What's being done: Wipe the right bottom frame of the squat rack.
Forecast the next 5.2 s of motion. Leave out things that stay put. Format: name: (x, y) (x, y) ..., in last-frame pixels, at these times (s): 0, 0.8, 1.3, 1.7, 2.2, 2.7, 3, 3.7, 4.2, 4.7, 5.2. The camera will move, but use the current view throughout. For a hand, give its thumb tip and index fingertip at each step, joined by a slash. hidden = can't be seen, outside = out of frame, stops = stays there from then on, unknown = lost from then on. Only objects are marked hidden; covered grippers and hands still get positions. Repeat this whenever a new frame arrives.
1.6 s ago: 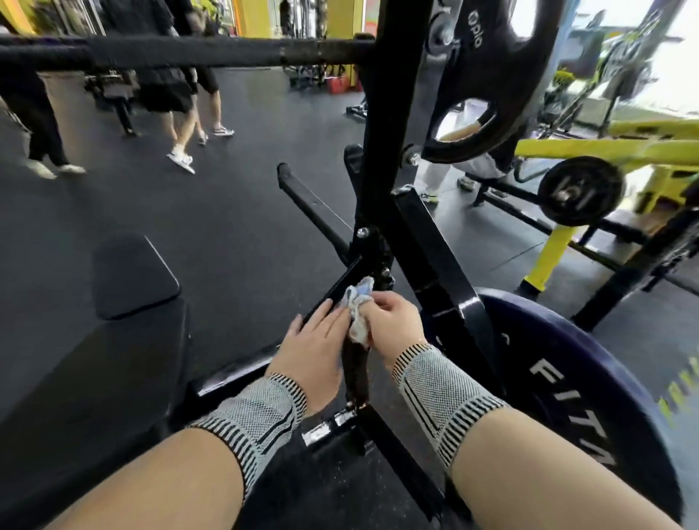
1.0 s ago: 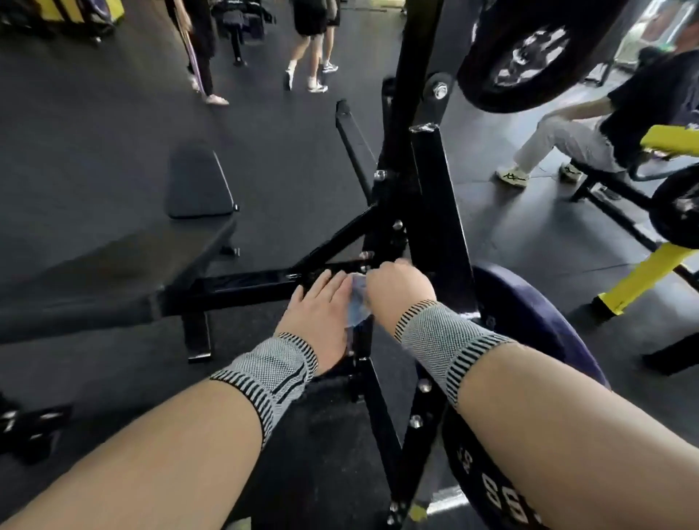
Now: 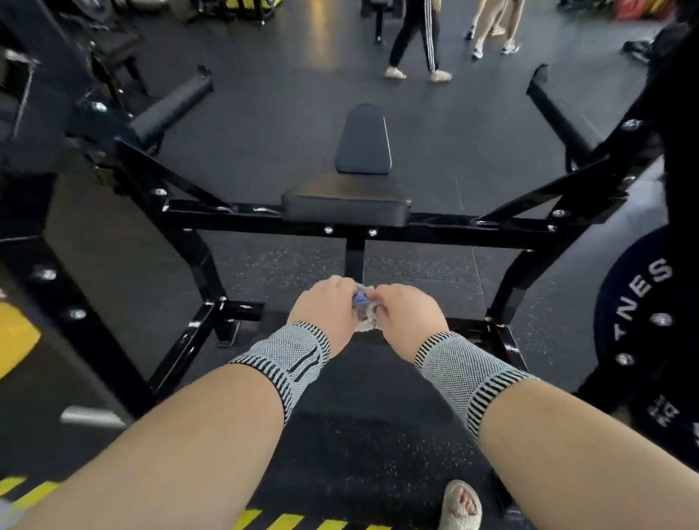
blue and white cleaning cloth: (365, 307) (256, 268) (234, 214) (262, 201) (252, 202) (254, 201) (255, 200) (255, 199) (263, 205) (290, 202) (286, 204)
left hand: (355, 303)/(355, 293) (248, 262)/(248, 257) (205, 234)/(218, 215) (221, 217)/(232, 194) (228, 222)/(241, 202) (228, 219)/(241, 201) (229, 219)/(241, 201) (229, 220)/(241, 201) (228, 222)/(241, 201) stops
right hand: (381, 304)/(364, 294) (261, 259)/(259, 254) (240, 211)/(248, 200) (247, 214)/(253, 205) (242, 222)/(243, 201) (254, 214)/(251, 199) (242, 214)/(250, 199) (244, 220)/(246, 197) (250, 229)/(257, 206) (271, 228)/(284, 204) (270, 221)/(280, 202)

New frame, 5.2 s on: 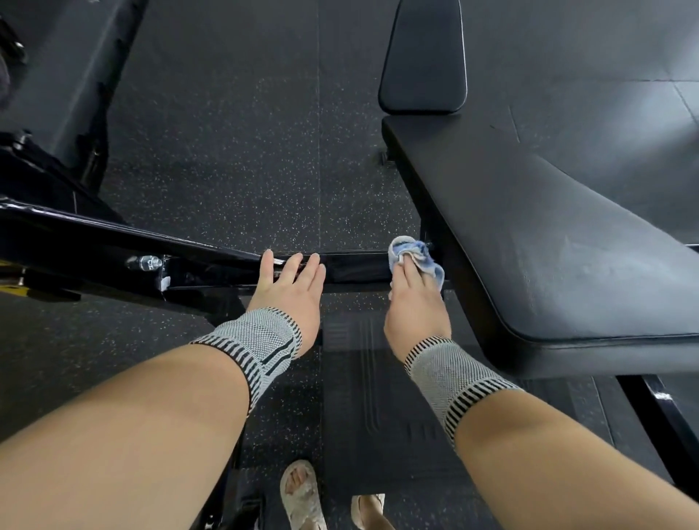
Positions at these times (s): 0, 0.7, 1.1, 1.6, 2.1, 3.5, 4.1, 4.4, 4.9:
blue and white cleaning cloth: (415, 258) (357, 254) (412, 258) (376, 257) (358, 259) (208, 275) (204, 273) (207, 273) (224, 347)
left hand: (300, 306)/(320, 255) (306, 312)/(319, 257) (301, 311)/(320, 255) (305, 310)/(324, 258) (307, 310)/(324, 258) (206, 349)/(182, 294) (206, 344)/(177, 287) (206, 346)/(184, 291) (207, 364)/(202, 303)
right hand: (390, 296)/(400, 252) (377, 274)/(368, 256) (391, 300)/(414, 249) (336, 317)/(348, 257) (346, 318)/(341, 255) (201, 299)/(200, 256) (208, 319)/(192, 269) (209, 305)/(204, 265) (232, 339)/(222, 327)

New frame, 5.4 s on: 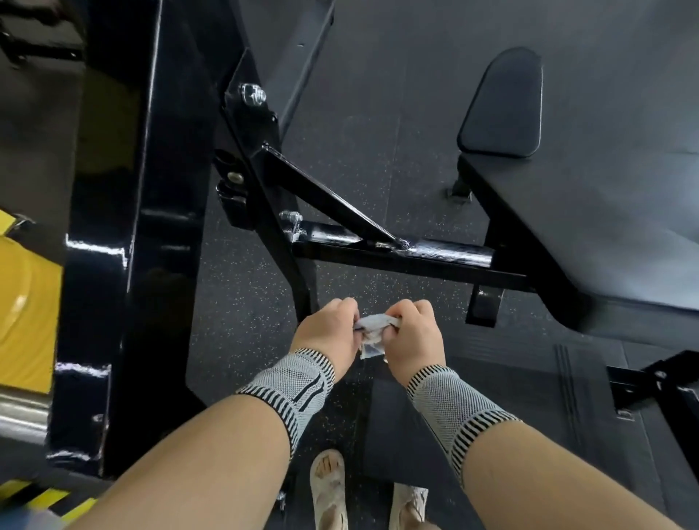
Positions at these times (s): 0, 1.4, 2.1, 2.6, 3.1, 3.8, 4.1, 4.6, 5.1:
blue and white cleaning cloth: (375, 331) (348, 266) (355, 346) (354, 325) (351, 326) (334, 325) (357, 328) (354, 327) (334, 322)
left hand: (357, 322)/(354, 319) (340, 295)/(334, 256) (332, 374)/(339, 344) (321, 365)/(319, 341) (324, 358)/(317, 336) stops
right hand: (392, 322)/(388, 316) (352, 257)/(348, 273) (358, 338)/(359, 335) (360, 326)/(361, 321) (351, 351)/(346, 326) (337, 351)/(326, 327) (355, 353)/(354, 330) (348, 352)/(348, 327) (329, 345)/(324, 321)

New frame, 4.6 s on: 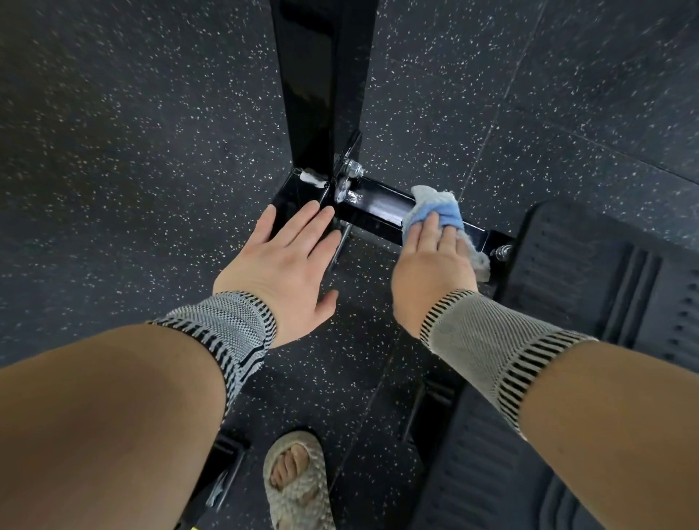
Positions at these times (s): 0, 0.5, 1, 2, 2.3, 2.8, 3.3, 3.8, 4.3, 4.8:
blue and white cleaning cloth: (439, 220) (389, 191) (419, 205) (301, 208) (241, 272) (264, 234) (248, 275) (262, 228) (248, 276) (252, 258)
left hand: (342, 283)/(338, 215) (345, 283)/(339, 216) (343, 283)/(337, 216) (281, 282)/(223, 217) (264, 314)/(223, 292) (264, 310)/(217, 287) (264, 316)/(220, 291) (261, 309)/(218, 284) (262, 321)/(223, 296) (263, 309)/(222, 291)
right hand: (405, 277)/(421, 216) (363, 248)/(363, 182) (388, 260)/(399, 195) (322, 216)/(300, 210) (280, 295)/(217, 254) (281, 274)/(241, 214) (301, 292)/(233, 244) (291, 289)/(239, 209) (296, 336)/(229, 268) (309, 301)/(235, 234)

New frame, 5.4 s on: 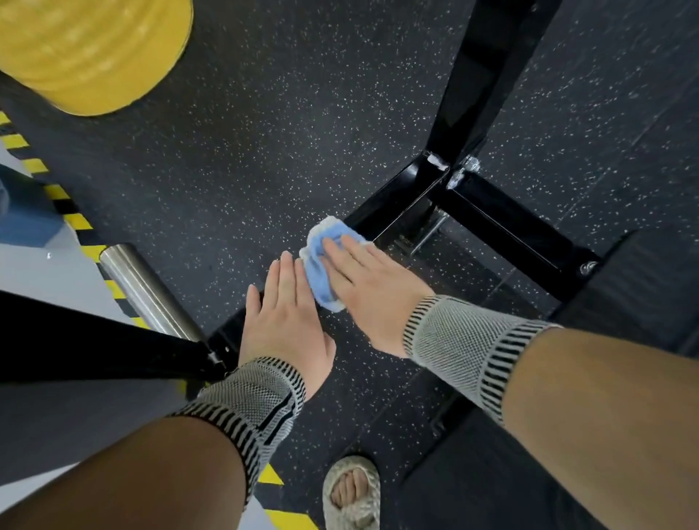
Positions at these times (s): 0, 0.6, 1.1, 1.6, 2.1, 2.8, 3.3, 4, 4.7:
blue and white cleaning cloth: (329, 259) (372, 215) (373, 229) (333, 239) (388, 194) (380, 204) (326, 260) (312, 267) (250, 334)
left hand: (330, 319)/(290, 249) (340, 324)/(292, 253) (344, 327)/(292, 251) (345, 326)/(294, 254) (344, 328)/(293, 252) (345, 330)/(292, 253) (346, 328)/(291, 252) (329, 375)/(294, 301) (296, 441)/(254, 379)
right hand: (367, 303)/(323, 243) (389, 276)/(368, 198) (395, 217)/(382, 201) (362, 275)/(339, 212) (407, 244)/(398, 172) (398, 247)/(376, 212) (350, 284)/(310, 247) (334, 293)/(297, 250) (281, 367)/(235, 333)

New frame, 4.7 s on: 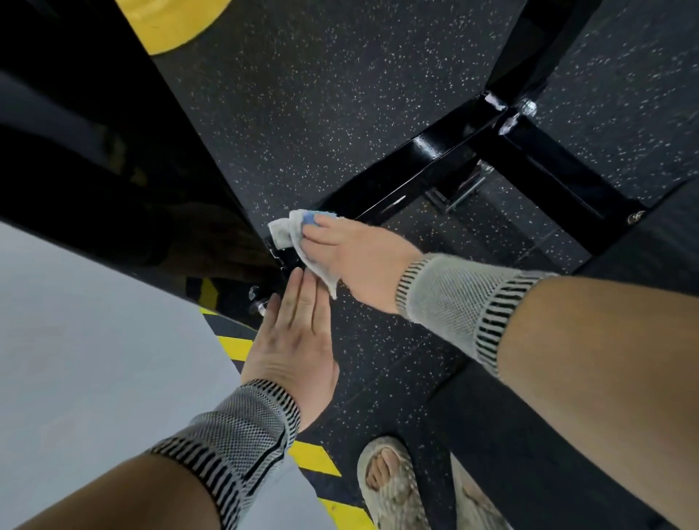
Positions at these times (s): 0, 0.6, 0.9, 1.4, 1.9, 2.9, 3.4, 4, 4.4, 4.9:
blue and white cleaning cloth: (305, 238) (383, 219) (379, 232) (417, 204) (401, 215) (445, 178) (470, 160) (435, 188) (414, 200) (402, 224)
left hand: (339, 341)/(312, 270) (363, 222)/(371, 167) (389, 178)/(411, 150) (393, 181)/(414, 151) (392, 185)/(412, 149) (391, 186)/(413, 151) (390, 186)/(412, 152) (392, 183)/(411, 152) (391, 177)/(415, 150) (381, 176)/(412, 152)
right hand: (330, 273)/(292, 236) (365, 232)/(371, 222) (376, 236)/(374, 230) (423, 198)/(416, 202) (394, 214)/(391, 208) (458, 171)/(455, 180) (465, 161)/(459, 157) (425, 196)/(422, 178) (401, 213)/(408, 193) (394, 231)/(403, 223)

